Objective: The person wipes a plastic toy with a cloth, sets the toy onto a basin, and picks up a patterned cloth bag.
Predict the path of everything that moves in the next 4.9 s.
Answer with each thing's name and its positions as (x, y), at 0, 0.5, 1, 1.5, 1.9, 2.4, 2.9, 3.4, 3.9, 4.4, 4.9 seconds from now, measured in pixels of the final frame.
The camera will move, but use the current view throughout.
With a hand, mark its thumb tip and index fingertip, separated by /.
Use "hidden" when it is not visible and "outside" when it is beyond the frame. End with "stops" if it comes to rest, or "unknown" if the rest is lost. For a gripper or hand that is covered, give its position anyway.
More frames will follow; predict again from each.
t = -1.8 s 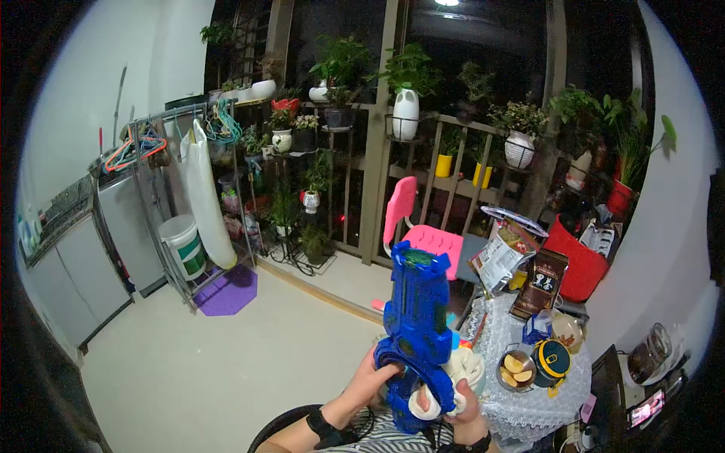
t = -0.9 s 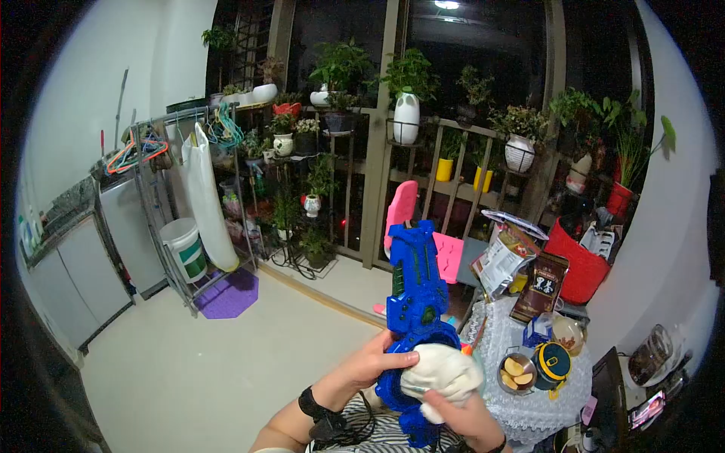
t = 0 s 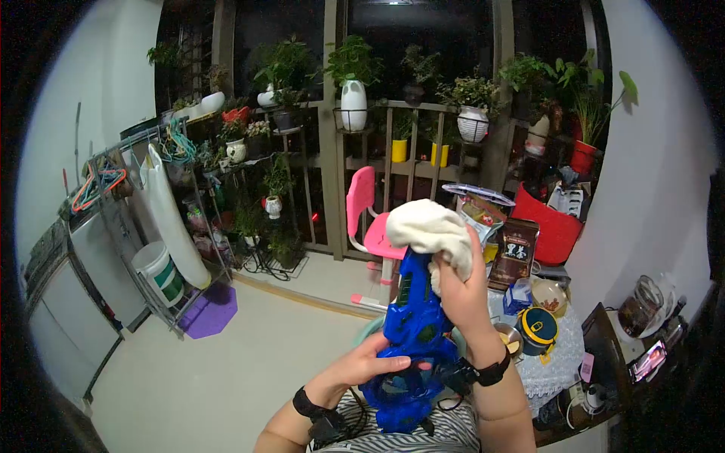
blue plastic toy: (416, 334) (393, 332) (394, 327) (378, 328) (390, 317) (413, 328) (387, 324) (399, 324) (414, 329) (399, 329) (382, 327)
white cloth: (431, 232) (446, 314) (440, 345) (435, 356) (449, 349) (452, 288) (437, 349) (463, 308) (453, 330) (448, 357) (431, 367)
left hand: (414, 362)/(428, 333) (384, 358)/(404, 334) (381, 352)/(400, 330) (369, 345)/(381, 322) (385, 349)/(383, 339) (403, 360)/(402, 353) (379, 355)/(377, 350) (389, 357)/(387, 349) (400, 365)/(401, 355) (389, 362)/(388, 353) (376, 360)/(374, 349)
right hand: (434, 255)/(453, 220) (420, 350)/(430, 329) (423, 355)/(429, 340) (422, 361)/(422, 352) (441, 351)/(440, 347) (416, 311)/(426, 300) (417, 360)/(424, 348) (445, 338)/(453, 319) (431, 333)/(439, 326) (431, 368)/(435, 343) (421, 367)/(425, 348)

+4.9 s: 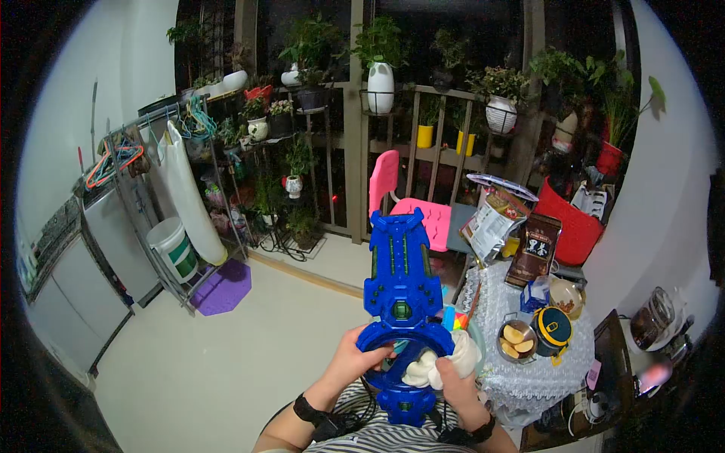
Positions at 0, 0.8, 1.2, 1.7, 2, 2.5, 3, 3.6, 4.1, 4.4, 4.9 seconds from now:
blue plastic toy: (402, 316) (441, 323) (451, 325) (444, 323) (440, 317) (430, 312) (433, 322) (445, 329) (439, 287) (375, 304) (372, 310)
white cloth: (449, 361) (473, 256) (490, 257) (487, 294) (470, 327) (493, 322) (477, 350) (464, 380) (482, 344) (407, 378) (486, 328)
left hand: (393, 350)/(392, 338) (429, 356)/(431, 339) (430, 361)/(433, 347) (425, 360)/(427, 349) (421, 353)/(418, 344) (412, 347)/(409, 339) (417, 359)/(415, 350) (423, 366)/(425, 349) (417, 371)/(385, 293) (393, 357)/(390, 318) (373, 355)/(389, 314)
right hand: (439, 360)/(444, 341) (463, 261)/(500, 202) (482, 238)/(486, 213) (492, 261)/(487, 253) (468, 324)/(476, 308) (513, 310)/(487, 302) (464, 343)/(465, 328) (483, 328)/(451, 323) (479, 334)/(446, 328) (403, 384)/(399, 346) (496, 321)/(502, 301)

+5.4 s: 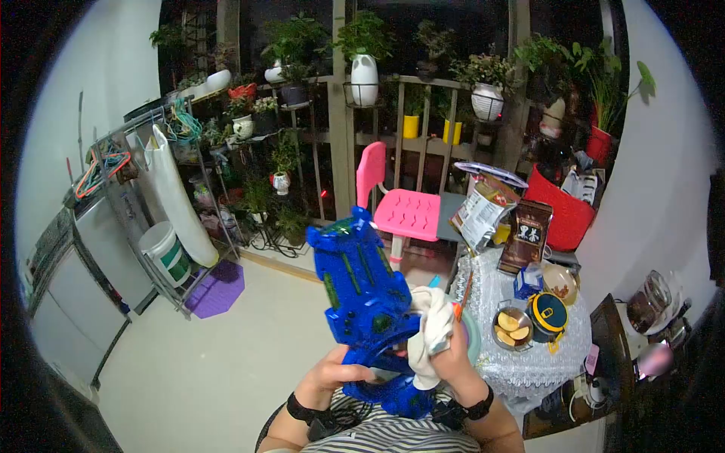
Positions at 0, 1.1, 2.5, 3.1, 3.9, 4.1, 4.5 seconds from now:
blue plastic toy: (374, 317) (346, 316) (414, 333) (423, 343) (403, 346) stops
white cloth: (429, 328) (481, 345) (477, 318) (461, 326) (450, 338) stops
left hand: (370, 374)/(391, 334) (340, 350)/(359, 306) (404, 288)/(416, 297) (407, 330)/(401, 301) (387, 326)/(371, 316) stops
right hand: (423, 332)/(428, 307) (495, 319)/(494, 303) (488, 303)/(490, 290) (465, 336)/(470, 319) (523, 327)/(530, 325) (562, 327)/(579, 328) (533, 311)/(562, 285)

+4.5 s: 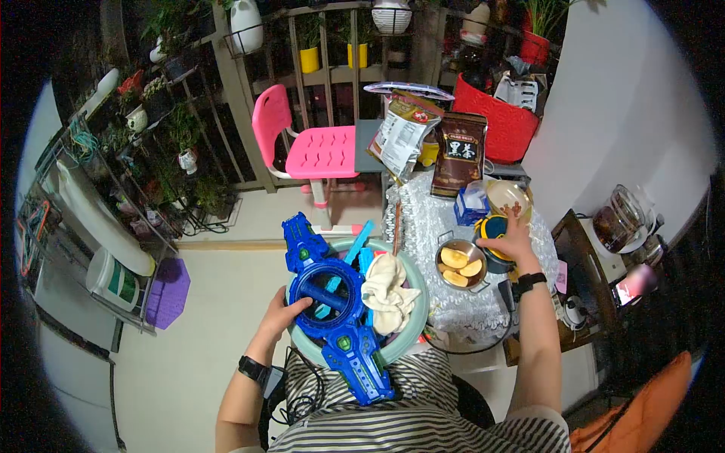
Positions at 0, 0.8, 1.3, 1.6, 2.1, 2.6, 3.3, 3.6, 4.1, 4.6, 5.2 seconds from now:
blue plastic toy: (336, 313) (334, 313) (332, 313) (331, 313) (329, 312) (328, 313) (378, 255) (405, 240) (422, 231) (436, 236) (437, 229)
white cloth: (387, 292) (387, 292) (387, 292) (387, 292) (387, 292) (387, 292) (444, 249) (463, 247) (472, 236) (481, 231) (481, 231)
pale green basin of toys: (357, 302) (357, 302) (357, 302) (357, 302) (357, 302) (356, 305) (403, 255) (427, 244) stops
dark green container with yellow trim: (496, 241) (533, 252) stops
metal bowl of apple slices: (460, 264) (460, 264) (459, 263) (475, 260) (501, 262) stops
left hand: (310, 299)/(297, 287) (308, 300)/(294, 287) (306, 300)/(300, 287) (306, 305)/(301, 287) (306, 306)/(301, 288) (306, 307)/(303, 288) (352, 240)/(355, 223) (385, 216)/(390, 203) (405, 207)/(394, 192) (404, 210)/(381, 190) (308, 315)/(293, 287)
right hand: (482, 242)/(513, 206) (519, 254)/(550, 226) (474, 277)/(474, 279) (495, 277)/(490, 274) (514, 277)/(510, 276) (413, 310)/(413, 292) (469, 265)/(466, 254) (482, 263)/(483, 254) (484, 256)/(485, 247) (482, 258)/(496, 237) (375, 327)/(381, 293)

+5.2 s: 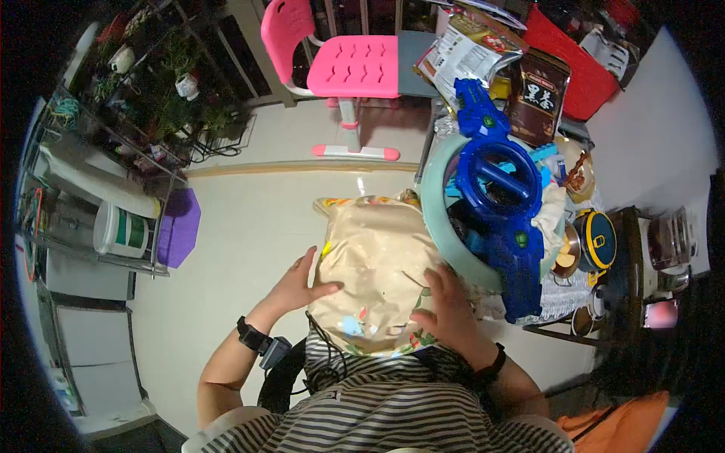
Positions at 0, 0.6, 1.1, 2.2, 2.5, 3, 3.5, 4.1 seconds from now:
beige patterned cloth bag: (376, 277) (371, 270) (364, 241) (329, 230) (313, 222) (311, 224) (323, 116) (268, 72)
left hand: (337, 293)/(316, 250) (318, 257)/(319, 258) (340, 221)/(327, 211) (287, 230)/(285, 225) (252, 245)/(258, 247) (246, 240)/(247, 249) (262, 138)/(275, 149) (213, 101)/(213, 107)
right hand: (418, 315)/(430, 275) (429, 304)/(435, 272) (411, 253)/(419, 225) (358, 225)/(381, 206) (341, 211)/(371, 202) (321, 219)/(344, 224) (319, 75)/(319, 91) (333, 15)/(332, 23)

